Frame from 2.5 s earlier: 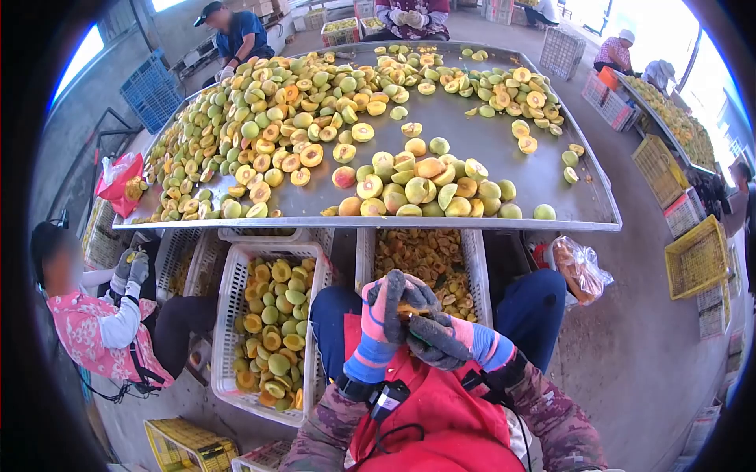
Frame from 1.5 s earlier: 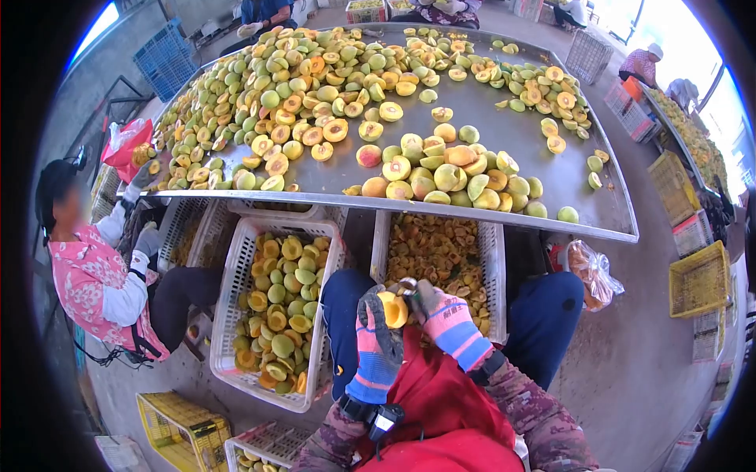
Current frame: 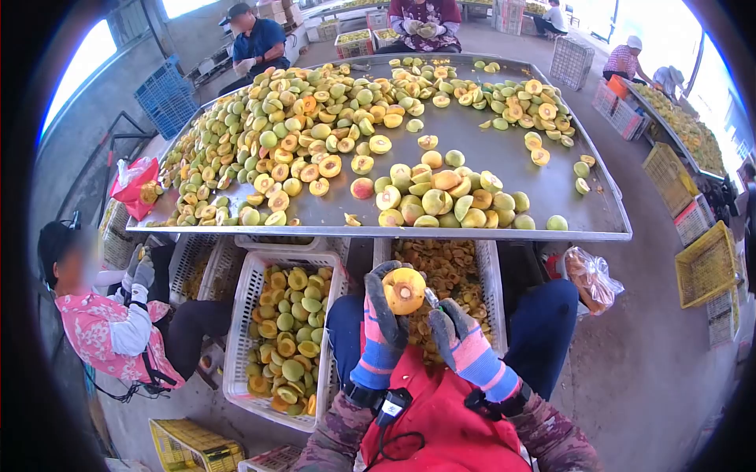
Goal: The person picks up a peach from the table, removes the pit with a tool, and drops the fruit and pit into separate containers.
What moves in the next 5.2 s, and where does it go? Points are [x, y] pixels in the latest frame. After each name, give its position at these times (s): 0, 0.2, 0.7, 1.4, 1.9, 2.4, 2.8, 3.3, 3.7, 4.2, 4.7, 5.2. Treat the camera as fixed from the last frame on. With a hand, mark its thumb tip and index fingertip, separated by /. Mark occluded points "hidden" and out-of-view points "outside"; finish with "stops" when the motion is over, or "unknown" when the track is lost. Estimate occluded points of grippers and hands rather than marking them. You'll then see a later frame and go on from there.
metal pitting tool with green handle: [432, 300] [434, 306] [431, 320] [420, 344] [425, 336] [407, 312] [420, 299] [437, 319] [448, 285] [420, 300] [422, 328] [424, 339]
orange-yellow peach half: [403, 290] [415, 300] [417, 308] [415, 328] [407, 307] [389, 318] [360, 328] hidden hidden hidden hidden hidden
yellow peach half: [389, 197] [389, 197] [389, 197] [389, 197] [389, 197] [389, 197] [389, 197] [386, 193] [382, 215] [411, 288] [413, 308] [431, 321]
left hand: [405, 292]/[398, 271] [418, 309]/[408, 283] [402, 315]/[412, 288] [387, 302]/[412, 315] [378, 289]/[401, 289] [380, 311]/[382, 301] [338, 323]/[329, 312] [382, 194]/[367, 180] [386, 211]/[380, 194] [392, 284]/[401, 272] [382, 286]/[409, 293] [418, 293]/[433, 309]
right hand: [429, 321]/[430, 313] [438, 322]/[432, 317] [426, 339]/[421, 326] [419, 365]/[412, 351] [432, 357]/[422, 359] [410, 326]/[418, 316] [421, 310]/[429, 302] [431, 321]/[439, 318] [450, 302]/[452, 293] [421, 314]/[430, 307] [421, 341]/[424, 316] [423, 351]/[419, 342]

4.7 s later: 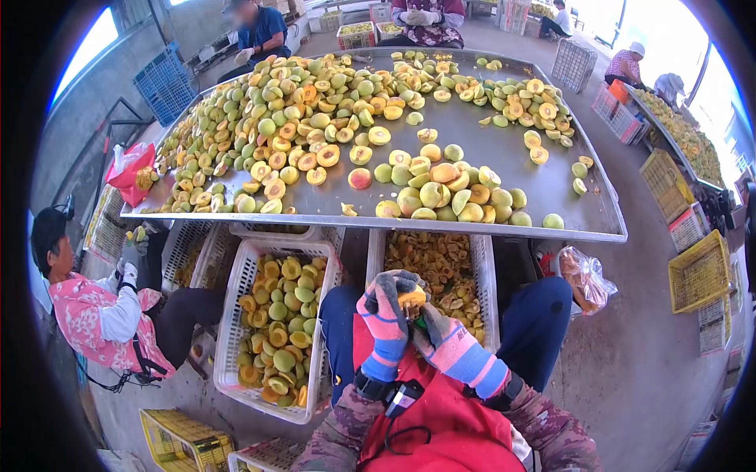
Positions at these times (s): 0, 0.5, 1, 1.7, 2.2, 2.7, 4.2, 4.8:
metal pitting tool with green handle: [418, 320] [419, 331] [421, 312] [423, 292] [438, 311] [446, 273] [418, 330] [404, 295]
yellow peach half: [410, 299] [429, 312] [385, 295] [358, 315] hidden hidden hidden hidden
red-blushed peach half: [360, 178] [360, 178] [360, 178] [360, 178] [360, 178] [370, 206] [420, 309] [397, 284]
left hand: [380, 275]/[406, 283] [415, 284]/[430, 301] [356, 281]/[385, 273] [344, 310]/[347, 297] [339, 189]/[327, 170] [383, 203]/[371, 187] [400, 277]/[420, 282] [376, 271]/[395, 269]
right hand: [416, 333]/[420, 308] [418, 343]/[415, 334] [438, 345]/[437, 337] [418, 302]/[426, 296] [433, 314]/[440, 304] [451, 297]/[448, 284] [425, 335]/[423, 353] [409, 312]/[415, 298]

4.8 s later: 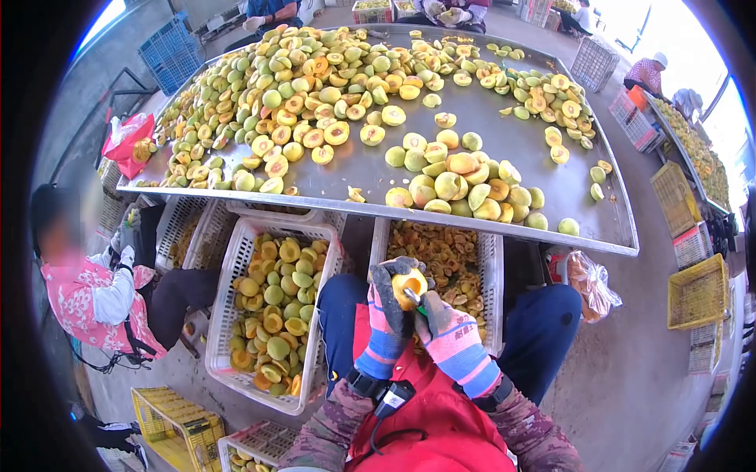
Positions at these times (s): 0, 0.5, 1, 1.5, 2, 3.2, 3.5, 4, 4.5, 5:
metal pitting tool with green handle: [415, 300] [438, 299] [462, 309] [441, 273] [428, 315] [439, 324] [431, 326] [433, 296] [429, 305] [466, 303]
red-blushed peach half: [409, 288] [300, 299] hidden hidden hidden hidden hidden hidden hidden hidden
yellow-green blushed peach half: [398, 198] [398, 198] [403, 192] [415, 258] [424, 303] [429, 307] [430, 307] [416, 284] [314, 296] hidden
green peach half: [396, 156] [396, 156] [396, 156] [396, 156] [396, 156] [396, 156] [396, 156] [396, 156] [396, 156] [414, 141]
left hand: [387, 275]/[407, 271] [287, 287]/[292, 279] [405, 198]/[394, 177] [419, 257]/[413, 232] [395, 270]/[421, 275] [439, 274]/[453, 302] [410, 254]/[432, 273] [426, 281]/[421, 263] [311, 285]/[312, 278] [408, 166]/[406, 139]
right hand: [418, 319]/[426, 303] [434, 312]/[428, 311] [458, 319]/[463, 310] [447, 294]/[452, 286] [425, 327]/[430, 311] [425, 332]/[426, 332] [443, 338]/[426, 342] [432, 314]/[442, 301] [431, 321]/[430, 306] [464, 316]/[468, 311]

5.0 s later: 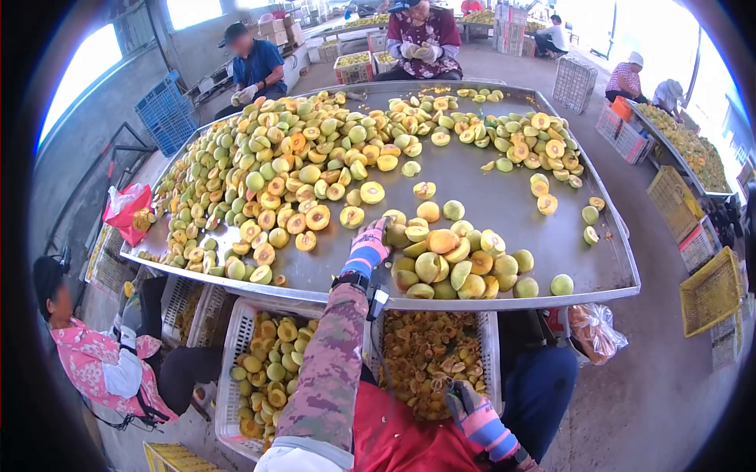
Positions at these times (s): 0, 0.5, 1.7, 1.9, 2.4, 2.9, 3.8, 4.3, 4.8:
metal pitting tool with green handle: [450, 387] [425, 364] [417, 425] [416, 436] [416, 397] [439, 375] [429, 369] [410, 394] [408, 416]
green peach half: [393, 219] [396, 352] [422, 436] [427, 449] [395, 409] hidden hidden hidden hidden
green peach half: [399, 235] [399, 235] [399, 235] [399, 235] [399, 235] [399, 235] [368, 313] [401, 389] [404, 415]
left hand: [389, 248]/[384, 220] [399, 349]/[396, 328] [432, 425]/[438, 433] [402, 385]/[419, 421] [383, 397]/[396, 386] [263, 367]/[248, 359] [365, 309]/[370, 293] [368, 384]/[407, 374] [369, 390]/[409, 408]
right hand: [449, 400]/[453, 393] [426, 396]/[423, 377] [417, 446]/[411, 438] [429, 438]/[413, 444] [421, 411]/[429, 400] [437, 382]/[449, 372] [436, 389]/[434, 377] [410, 407]/[409, 397] [409, 437]/[400, 428]

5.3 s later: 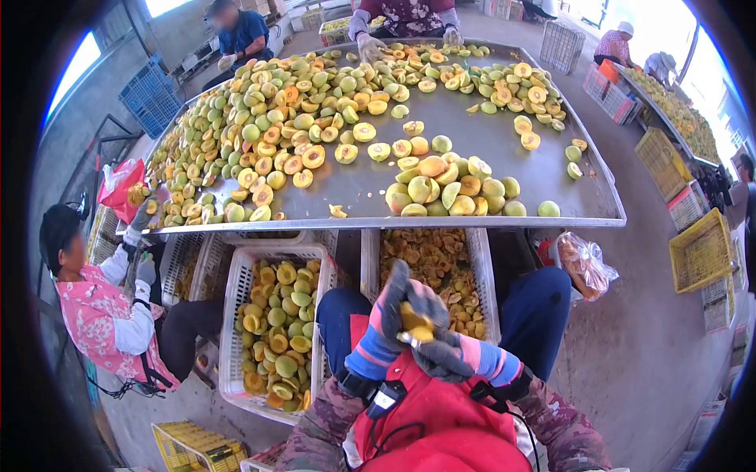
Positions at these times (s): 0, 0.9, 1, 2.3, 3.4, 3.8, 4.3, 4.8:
metal pitting tool with green handle: [409, 339] [437, 292] [437, 292] [423, 281] [422, 325] [413, 311] [406, 299] [427, 277]
green peach half: [415, 319] [297, 304] hidden hidden hidden hidden hidden hidden
large yellow-orange peach half: [397, 194] [397, 194] [397, 194] [413, 272] [429, 312] [401, 295] [392, 308] [346, 308]
left hand: [400, 270]/[418, 310] [284, 293]/[276, 286] [270, 282]/[255, 275] [419, 269]/[408, 252] [409, 276]/[428, 298] [379, 284]/[398, 277] [391, 309]/[384, 285] [329, 306]/[324, 296]
right hand: [425, 348]/[417, 360] [435, 297]/[447, 292] [435, 297]/[447, 291] [431, 299]/[438, 288] [432, 345]/[424, 338] [452, 332]/[459, 321] [418, 317]/[423, 300] [426, 283]/[434, 275]

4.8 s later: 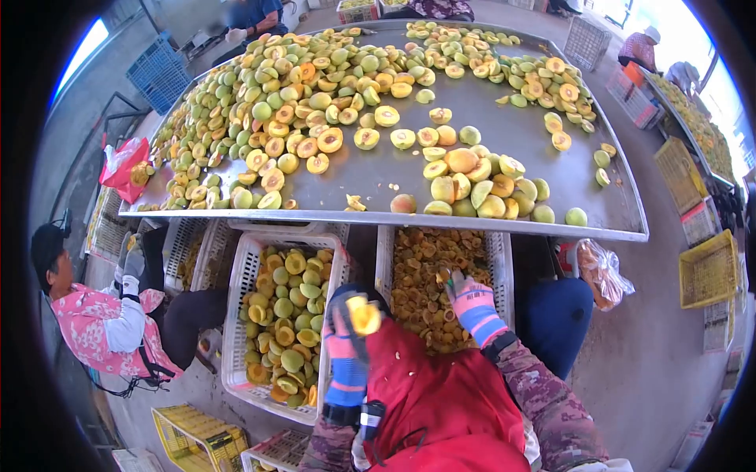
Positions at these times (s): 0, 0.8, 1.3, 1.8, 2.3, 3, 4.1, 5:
metal pitting tool with green handle: [449, 281] [475, 284] [456, 304] [447, 325] [439, 315] [429, 303] [478, 287] [448, 308]
red-green peach half: [403, 204] [410, 191] [461, 311] [447, 331] [456, 340] [420, 318] hidden hidden
pale green peach half: [437, 209] [437, 209] [437, 209] [437, 209] [437, 209] [437, 209] [428, 222] [443, 310]
left hand: [346, 313]/[340, 300] [388, 185]/[404, 176] [446, 294]/[453, 279] [404, 297]/[444, 306] [433, 286]/[456, 322] [431, 320]/[420, 293] [429, 229]/[418, 205] [401, 280]/[451, 295]
right hand: [448, 287]/[456, 278] [472, 303]/[474, 296] [452, 323]/[460, 308] [442, 348]/[439, 335] [445, 355]/[440, 347] [438, 323]/[445, 310] [479, 305]/[478, 301] [443, 333]/[438, 323]

